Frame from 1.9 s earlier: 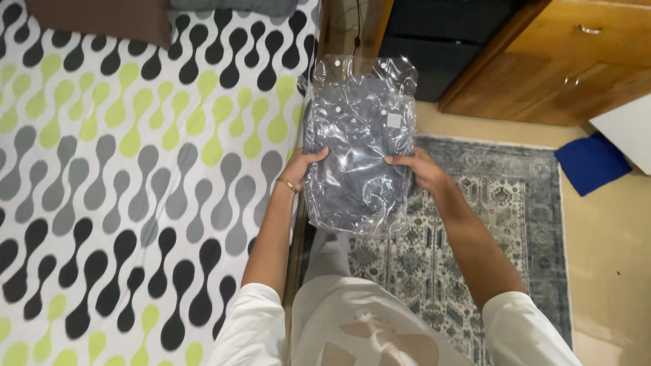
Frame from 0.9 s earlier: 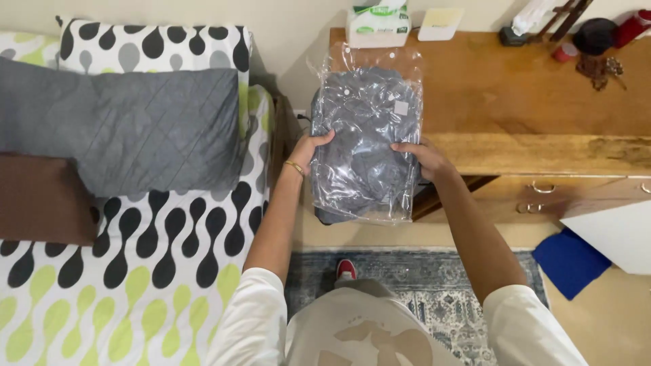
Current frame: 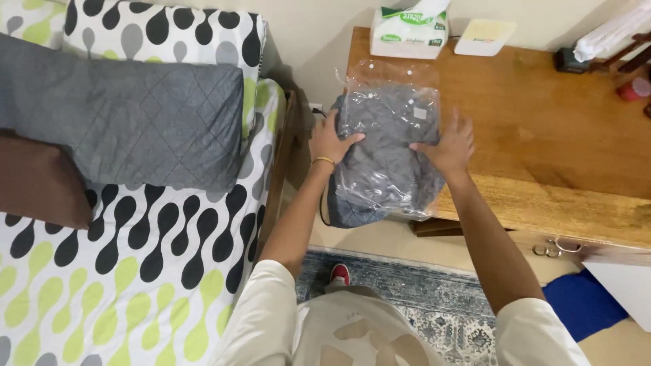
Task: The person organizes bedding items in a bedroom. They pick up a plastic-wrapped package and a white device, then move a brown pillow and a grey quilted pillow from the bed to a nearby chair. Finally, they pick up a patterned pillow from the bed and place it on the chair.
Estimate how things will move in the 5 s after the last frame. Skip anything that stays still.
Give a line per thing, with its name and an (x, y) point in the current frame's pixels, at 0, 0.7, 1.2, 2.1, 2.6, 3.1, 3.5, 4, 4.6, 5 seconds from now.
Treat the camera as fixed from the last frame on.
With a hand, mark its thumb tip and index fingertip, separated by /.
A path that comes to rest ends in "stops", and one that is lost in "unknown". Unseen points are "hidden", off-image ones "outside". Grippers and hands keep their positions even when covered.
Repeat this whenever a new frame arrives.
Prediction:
grey fabric bundle with clear plastic packaging: (388, 147) (382, 161) (382, 161) hidden hidden hidden hidden hidden hidden hidden
brown pillow: (36, 181) (36, 181) (36, 181) (36, 181) (6, 191) (10, 228) (37, 353) outside outside outside
left hand: (363, 136)/(336, 111) (335, 134)/(329, 126) (181, 206)/(188, 199) (13, 320)/(25, 311) (4, 340)/(17, 331) (7, 351)/(19, 344) outside outside outside outside
right hand: (411, 147)/(454, 108) (345, 145)/(341, 119) (184, 203)/(182, 193) (36, 265)/(29, 250) outside outside outside outside outside outside

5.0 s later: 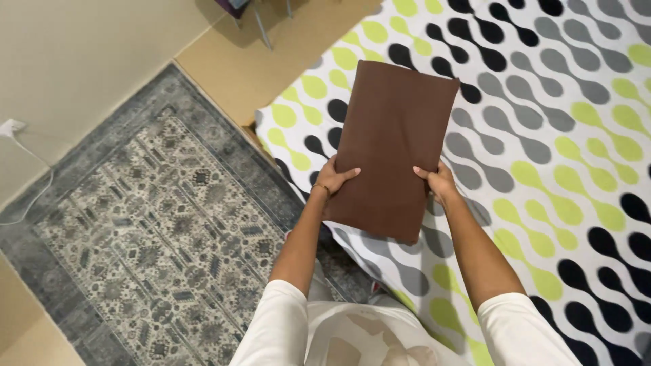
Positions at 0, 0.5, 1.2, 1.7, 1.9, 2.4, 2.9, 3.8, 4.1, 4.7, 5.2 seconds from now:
brown pillow: (392, 150) (315, 114) (267, 46) outside outside outside outside outside stops
left hand: (362, 170)/(344, 157) (271, 123)/(263, 116) (219, 38)/(219, 36) outside outside outside outside outside outside (197, 39)/(207, 56) (229, 99)/(239, 116)
right hand: (411, 168)/(425, 159) (324, 123)/(338, 117) (266, 44)/(284, 45) outside outside outside outside outside outside (195, 57)/(209, 68) (216, 105)/(231, 117)

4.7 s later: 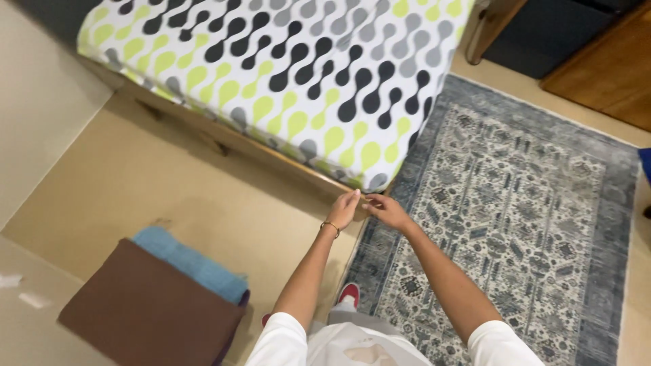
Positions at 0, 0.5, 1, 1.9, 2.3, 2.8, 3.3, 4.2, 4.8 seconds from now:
left hand: (357, 192)/(360, 193) (411, 127)/(409, 133) (468, 13)/(465, 26) outside outside outside outside outside outside
right hand: (364, 208)/(364, 198) (414, 149)/(415, 139) (467, 30)/(466, 22) outside outside outside outside outside outside

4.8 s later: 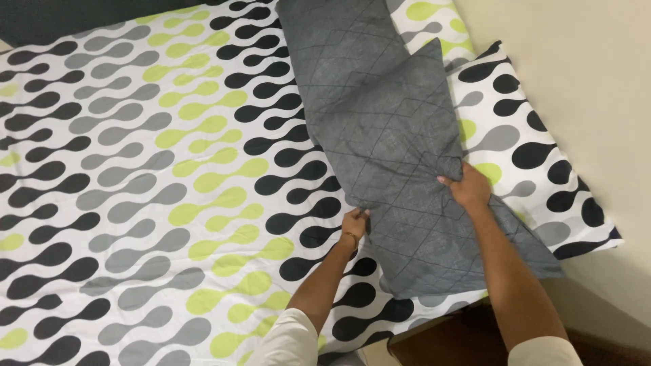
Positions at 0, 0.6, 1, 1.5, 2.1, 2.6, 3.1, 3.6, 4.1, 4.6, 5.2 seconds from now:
grey quilted pillow: (417, 178) (349, 201) (279, 231) (192, 273) (160, 284) (143, 287) (137, 295) (30, 360) outside outside outside
left hand: (368, 213)/(367, 214) (277, 230)/(277, 229) (197, 261)/(198, 257) (90, 334)/(92, 331) (93, 342)/(80, 350) (71, 347)/(71, 357) (43, 350)/(59, 352) outside outside outside outside
right hand: (438, 179)/(456, 168) (363, 202)/(378, 194) (281, 226)/(296, 218) (181, 262)/(197, 253) (129, 293)/(157, 256) (123, 296)/(150, 246) (87, 303)/(122, 261) outside outside outside outside

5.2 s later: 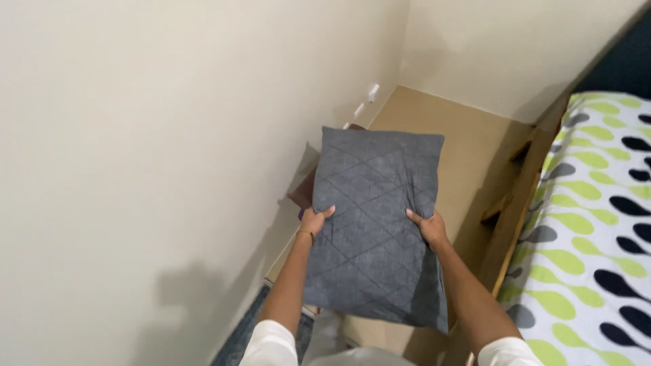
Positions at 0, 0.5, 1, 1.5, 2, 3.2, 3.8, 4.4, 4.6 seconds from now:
grey quilted pillow: (376, 224) (354, 179) (352, 166) (354, 155) (363, 156) (353, 143) (353, 143) hidden hidden
left hand: (336, 210)/(326, 209) (319, 161)/(310, 164) (323, 150)/(311, 152) (318, 130)/(317, 132) (329, 137)/(325, 135) (442, 283)/(445, 282) outside outside outside
right hand: (405, 212)/(417, 206) (379, 169)/(392, 170) (374, 164)/(395, 170) (380, 157)/(395, 159) (392, 166)/(409, 167) (434, 289)/(438, 288) outside outside outside

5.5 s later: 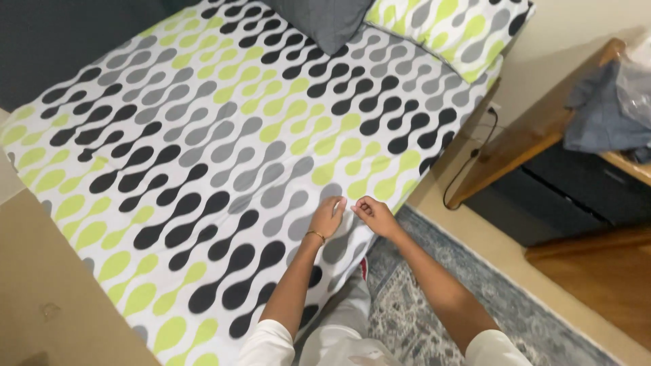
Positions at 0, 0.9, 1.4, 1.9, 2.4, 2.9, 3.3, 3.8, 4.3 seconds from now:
grey quilted pillow: (323, 18) (323, 18) (323, 18) (323, 18) (323, 18) outside outside (331, 20) (349, 62)
left hand: (344, 201)/(343, 199) (368, 91)/(367, 90) (379, 59)/(373, 60) (372, 50)/(358, 51) (348, 68)/(327, 68) (357, 69)/(340, 71) (335, 94)/(335, 91) (316, 84)/(311, 100) (341, 111)/(329, 125)
right hand: (354, 209)/(356, 208) (378, 95)/(375, 93) (385, 59)/(380, 59) (367, 52)/(364, 54) (346, 52)/(343, 53) (329, 53)/(340, 70) (331, 59)/(334, 68) (341, 94)/(346, 100) (350, 130)/(356, 133)

